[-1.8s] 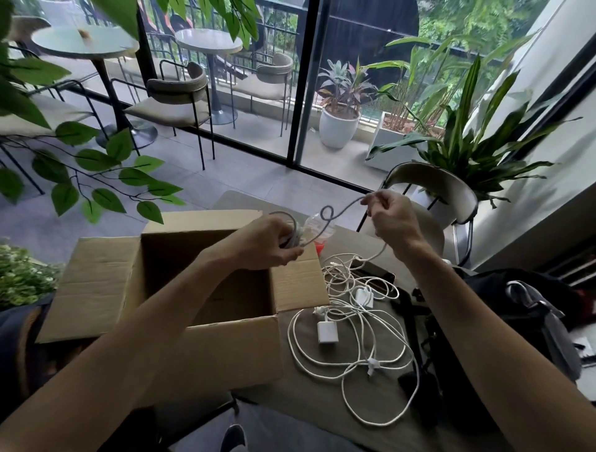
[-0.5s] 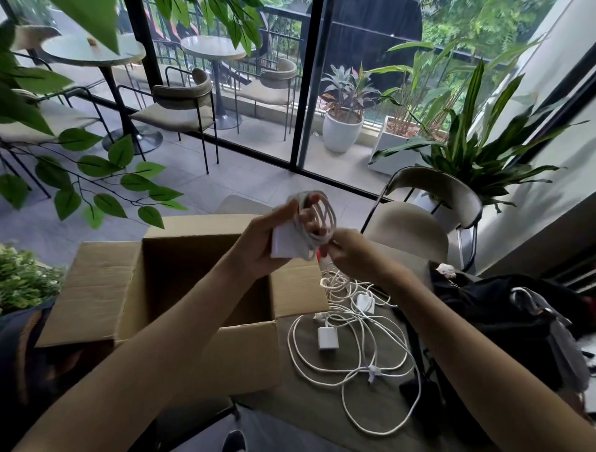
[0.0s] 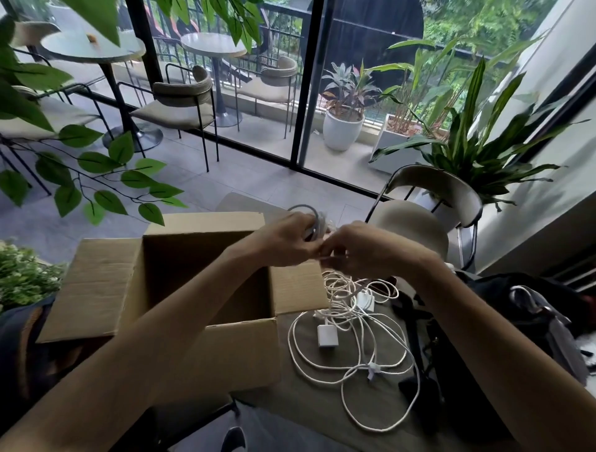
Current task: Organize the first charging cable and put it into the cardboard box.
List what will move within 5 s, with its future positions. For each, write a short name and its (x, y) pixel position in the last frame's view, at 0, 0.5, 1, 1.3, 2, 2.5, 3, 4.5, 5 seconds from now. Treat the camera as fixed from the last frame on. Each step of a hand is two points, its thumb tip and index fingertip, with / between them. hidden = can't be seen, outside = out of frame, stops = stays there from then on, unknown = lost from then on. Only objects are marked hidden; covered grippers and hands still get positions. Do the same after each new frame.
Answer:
white charger with cable: (309, 226) (309, 260) (301, 204) (306, 251) (300, 239) (308, 258) (298, 245) (303, 269) (313, 264)
left hand: (328, 242)/(326, 241) (321, 240)/(321, 254) (316, 207)/(317, 217) (324, 227)/(322, 255) (322, 235)/(308, 249) (321, 251)/(322, 259) (316, 222)/(311, 248) (317, 257)/(319, 264) (321, 257)/(326, 253)
right hand: (323, 264)/(318, 262) (341, 214)/(341, 220) (325, 239)/(322, 241) (329, 216)/(333, 218) (327, 240)/(324, 242) (343, 220)/(338, 222) (312, 235)/(314, 233) (308, 214)/(307, 223) (342, 196)/(340, 208)

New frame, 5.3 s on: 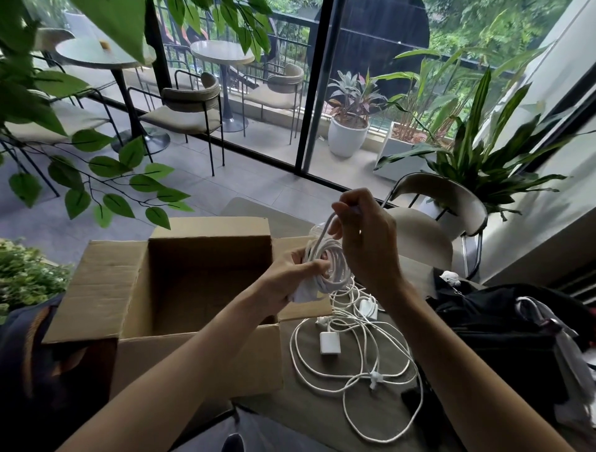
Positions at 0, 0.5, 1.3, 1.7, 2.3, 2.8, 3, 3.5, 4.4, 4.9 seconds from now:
white charger with cable: (322, 267) (308, 250) (305, 244) (308, 241) (305, 243) (310, 246) (312, 242) (294, 253) (199, 272) (191, 289)
left hand: (330, 266)/(332, 260) (312, 245)/(313, 244) (317, 246)/(318, 238) (320, 241)/(325, 233) (312, 238)/(310, 222) (318, 240)/(320, 228) (317, 232)/(323, 226) (295, 243)/(306, 240) (190, 253)/(200, 259) (180, 280)/(180, 279)
right hand: (338, 202)/(340, 206) (352, 218)/(361, 217) (316, 248)/(318, 252) (326, 236)/(327, 228) (309, 245)/(309, 237) (331, 246)/(323, 235) (334, 234)/(335, 223) (293, 274)/(299, 230) (212, 263)/(208, 267) (204, 283)/(208, 279)

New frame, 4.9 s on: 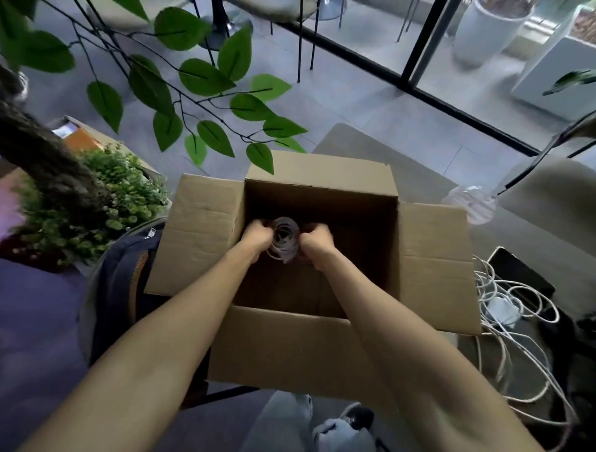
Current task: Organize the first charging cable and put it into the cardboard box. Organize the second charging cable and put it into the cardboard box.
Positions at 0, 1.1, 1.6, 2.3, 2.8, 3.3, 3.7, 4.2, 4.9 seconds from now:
white charger with cable: (283, 240) (271, 230) (281, 235) stops
white charger with cable: (521, 382) (521, 382) (521, 382) (495, 389) (525, 400) outside outside outside outside
left hand: (272, 229)/(271, 225) (269, 256)/(270, 254) (360, 246)/(365, 252) (467, 355)/(446, 322) (520, 377)/(500, 346) outside outside outside outside
right hand: (299, 238)/(303, 232) (287, 231)/(293, 238) (373, 232)/(369, 227) (520, 366)/(507, 359) (531, 367)/(514, 338) (567, 348)/(547, 344) outside outside outside

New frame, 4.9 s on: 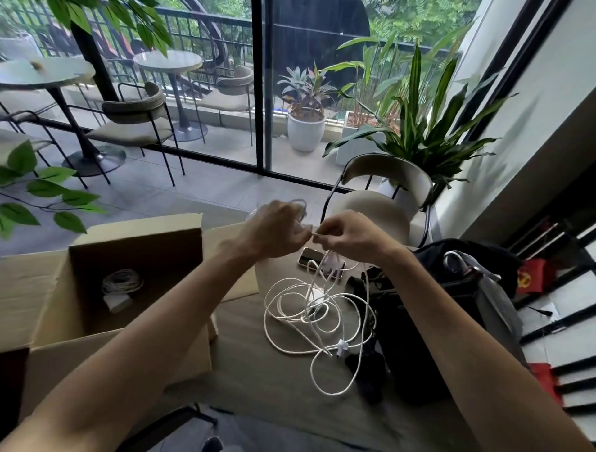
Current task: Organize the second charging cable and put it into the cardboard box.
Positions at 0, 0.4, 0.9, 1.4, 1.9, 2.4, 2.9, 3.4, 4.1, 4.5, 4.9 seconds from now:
white charger with cable: (300, 220) (278, 239) (282, 229) (288, 242) (283, 233) (260, 205) (270, 180) (279, 235) (279, 236) (284, 203) (287, 187)
left hand: (314, 231)/(303, 229) (303, 227)/(301, 233) (299, 209)/(297, 214) (298, 251)/(297, 262) (301, 223)/(304, 234) (272, 185)/(277, 193) (274, 154)/(292, 166) (303, 219)/(298, 236) (307, 202)/(308, 237) (314, 195)/(293, 217) (302, 159)/(309, 181)
right hand: (317, 242)/(315, 247) (310, 236)/(314, 241) (329, 233)/(332, 231) (360, 205)/(354, 201) (323, 232)/(316, 223) (342, 233)/(345, 245) (300, 219)/(295, 229) (314, 215)/(315, 215) (313, 198)/(317, 210) (301, 221)/(303, 224) (300, 238)/(307, 250)

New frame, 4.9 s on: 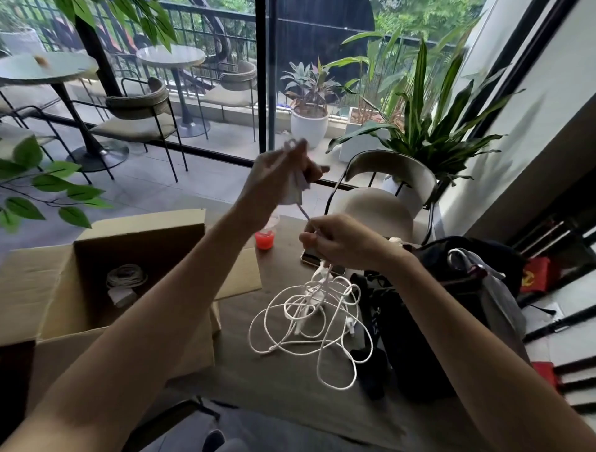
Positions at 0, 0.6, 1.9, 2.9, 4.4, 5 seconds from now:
white charger with cable: (294, 182) (290, 181) (265, 223) (244, 201) (301, 217) (292, 194)
left hand: (308, 154)/(314, 177) (302, 153)/(311, 156) (281, 212)/(279, 223) (264, 187)/(261, 195) (313, 218)/(308, 229) (303, 177)/(309, 171)
right hand: (304, 234)/(312, 247) (311, 215)/(309, 236) (322, 240)/(316, 239) (360, 226)/(356, 226) (328, 205)/(328, 215) (318, 213)/(316, 234)

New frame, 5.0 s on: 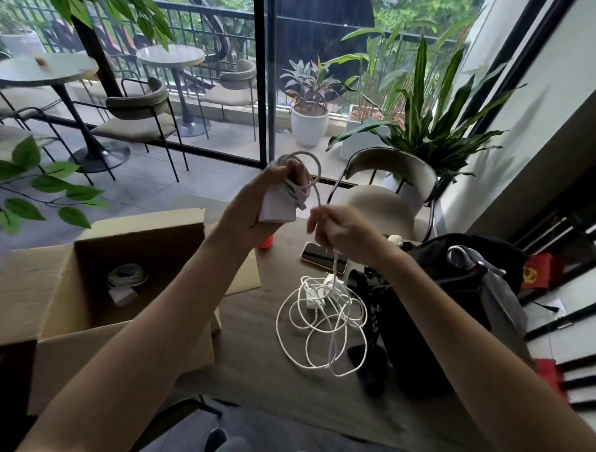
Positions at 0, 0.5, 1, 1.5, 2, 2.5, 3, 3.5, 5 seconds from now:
white charger with cable: (288, 192) (295, 208) (291, 222) (299, 225) (298, 236) (306, 209) (299, 233) (318, 203) (296, 216)
left hand: (298, 174)/(304, 168) (309, 206)/(312, 200) (309, 200)/(307, 214) (321, 206)/(326, 213) (314, 212)/(319, 221) (320, 189)/(326, 198) (327, 213)/(320, 236) (335, 194)/(339, 202) (313, 220)/(307, 228)
right hand: (315, 210)/(313, 232) (347, 199)/(340, 214) (331, 211)/(326, 211) (319, 200)/(313, 209) (316, 210)/(308, 220) (320, 224)/(312, 234) (338, 192)/(344, 192) (326, 242)/(322, 257) (340, 195)/(341, 219)

